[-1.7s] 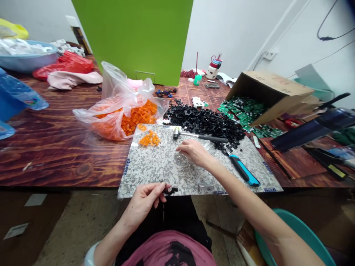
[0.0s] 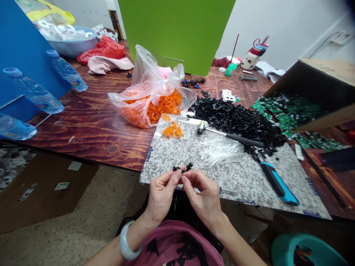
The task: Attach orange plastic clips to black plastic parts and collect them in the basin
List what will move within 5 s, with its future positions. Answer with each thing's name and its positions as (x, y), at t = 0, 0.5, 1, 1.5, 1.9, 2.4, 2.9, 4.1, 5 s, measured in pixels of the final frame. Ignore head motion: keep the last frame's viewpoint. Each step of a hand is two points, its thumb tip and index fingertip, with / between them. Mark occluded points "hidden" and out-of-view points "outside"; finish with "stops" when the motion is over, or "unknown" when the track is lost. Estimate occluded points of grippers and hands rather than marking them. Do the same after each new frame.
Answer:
black plastic part: (184, 168) (183, 169) (183, 178) (184, 185) (187, 188) (187, 190) (186, 187) (183, 184) (184, 169)
left hand: (181, 172)/(186, 170) (178, 171)/(183, 175) (180, 179)/(179, 191) (183, 187)/(178, 203) (186, 187)/(188, 196) (185, 186)/(188, 194) (183, 183)/(183, 196) (183, 182)/(186, 190) (182, 176)/(188, 179)
right hand: (184, 180)/(182, 180) (185, 181)/(184, 179) (186, 184)/(187, 182) (188, 193)/(189, 190) (195, 200)/(200, 200) (194, 201)/(198, 199) (188, 195)/(191, 188) (189, 185)/(191, 191) (196, 173)/(189, 173)

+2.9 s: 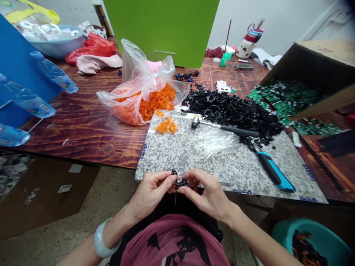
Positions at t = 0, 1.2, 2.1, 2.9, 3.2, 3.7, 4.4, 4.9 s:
black plastic part: (179, 182) (177, 179) (177, 164) (173, 164) (165, 164) (165, 163) (169, 167) (170, 167)
orange plastic clip: hidden hidden hidden hidden (174, 129) (182, 126) (172, 167) (173, 167)
left hand: (175, 178)/(177, 190) (176, 177)/(180, 184) (174, 171)/(181, 174) (170, 167)/(172, 178) (161, 164)/(164, 175) (162, 164)/(165, 172) (173, 172)/(175, 180) (172, 173)/(176, 181)
right hand: (181, 190)/(184, 182) (181, 180)/(184, 185) (188, 167)/(182, 168) (176, 154)/(175, 158) (170, 131)/(173, 129) (187, 129)/(187, 132) (182, 170)/(174, 164) (182, 170)/(173, 165)

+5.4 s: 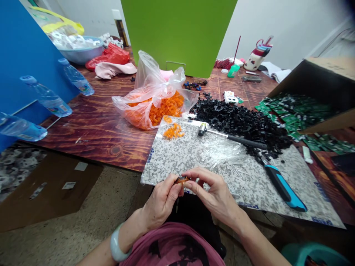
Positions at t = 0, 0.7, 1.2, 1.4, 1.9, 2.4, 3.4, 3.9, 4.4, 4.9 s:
black plastic part: (181, 180) (183, 186) (185, 188) (185, 189) (184, 193) (185, 194) (192, 200) (198, 200) (205, 201) (216, 213)
orange plastic clip: (183, 183) (184, 190) (185, 192) (185, 193) (184, 197) (186, 198) (192, 203) (198, 205) (205, 205) (215, 216)
left hand: (179, 185)/(183, 193) (183, 193)/(186, 198) (183, 196)/(188, 201) (183, 196)/(187, 201) (182, 201)/(186, 208) (183, 202)/(185, 212) (189, 207)/(192, 210) (194, 207)/(202, 199) stops
right hand: (187, 183)/(182, 180) (189, 190)/(186, 191) (189, 193)/(187, 194) (190, 193)/(188, 194) (189, 197)/(188, 198) (191, 200)/(188, 200) (199, 205)/(197, 206) (207, 209)/(205, 205) (210, 212)/(209, 206) (224, 221)/(222, 218)

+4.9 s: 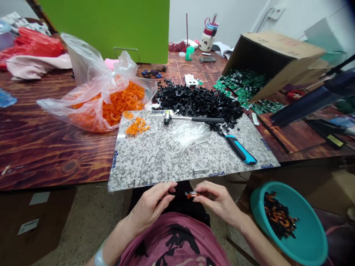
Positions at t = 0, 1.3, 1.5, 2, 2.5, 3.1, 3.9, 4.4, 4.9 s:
black plastic part: hidden (239, 121) (227, 132) (172, 167) (165, 177) (164, 173) (161, 170) (162, 171) (164, 173)
thin metal rod tool: hidden (166, 198) (166, 198) (160, 198) (163, 198) (155, 200) hidden hidden hidden
small metal spring pin: hidden hidden hidden hidden hidden (205, 158) (160, 181) stops
left hand: (169, 196)/(177, 187) (161, 192)/(171, 188) (166, 187)/(175, 184) (163, 168)/(170, 165) (162, 176)/(168, 182) (157, 172)/(168, 177) (156, 175)/(164, 187) (157, 176)/(165, 188) (160, 177)/(166, 192)
right hand: (198, 198)/(197, 196) (238, 123)/(240, 129) (233, 128)/(234, 136) (180, 165)/(185, 173) (198, 159)/(199, 163) (206, 155)/(207, 158) (165, 181)/(163, 185) (164, 181)/(163, 187) (163, 183)/(165, 190)

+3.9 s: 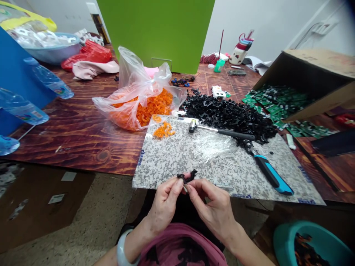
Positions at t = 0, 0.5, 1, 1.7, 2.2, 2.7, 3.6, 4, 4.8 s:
black plastic part: (187, 177) (188, 178) (190, 180) (192, 182) (193, 182) (189, 180) (185, 188) (183, 193) (185, 189)
small metal spring pin: (186, 188) (186, 189) (187, 190) hidden hidden (188, 187) (186, 194) (185, 197) hidden
left hand: (183, 180)/(189, 196) (184, 182)/(190, 197) (186, 184)/(189, 200) (189, 187)/(195, 201) (190, 186)/(195, 201) (185, 180)/(190, 187) (182, 190)/(179, 203) (181, 188)/(184, 200) (185, 188)/(180, 202)
right hand: (191, 190)/(188, 193) (190, 189)/(188, 194) (190, 191)/(189, 199) (190, 191)/(190, 202) (191, 190)/(192, 201) (193, 191)/(192, 191) (191, 197)/(192, 201) (191, 204)/(195, 205) (190, 200)/(189, 192)

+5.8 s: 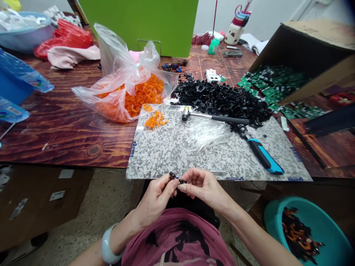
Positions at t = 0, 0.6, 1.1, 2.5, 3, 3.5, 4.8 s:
black plastic part: (177, 179) (174, 176) (173, 177) (171, 171) (168, 176) (165, 181) (167, 169)
thin metal rod tool: hidden (172, 197) (171, 196) (169, 197) hidden hidden (162, 198)
left hand: (176, 181)/(173, 196) (175, 179)/(170, 193) (173, 174)/(167, 188) (170, 175)/(173, 180) unknown
right hand: (178, 188)/(183, 184) (178, 181)/(178, 181) (181, 173)/(175, 176) (174, 171)/(173, 174) unknown

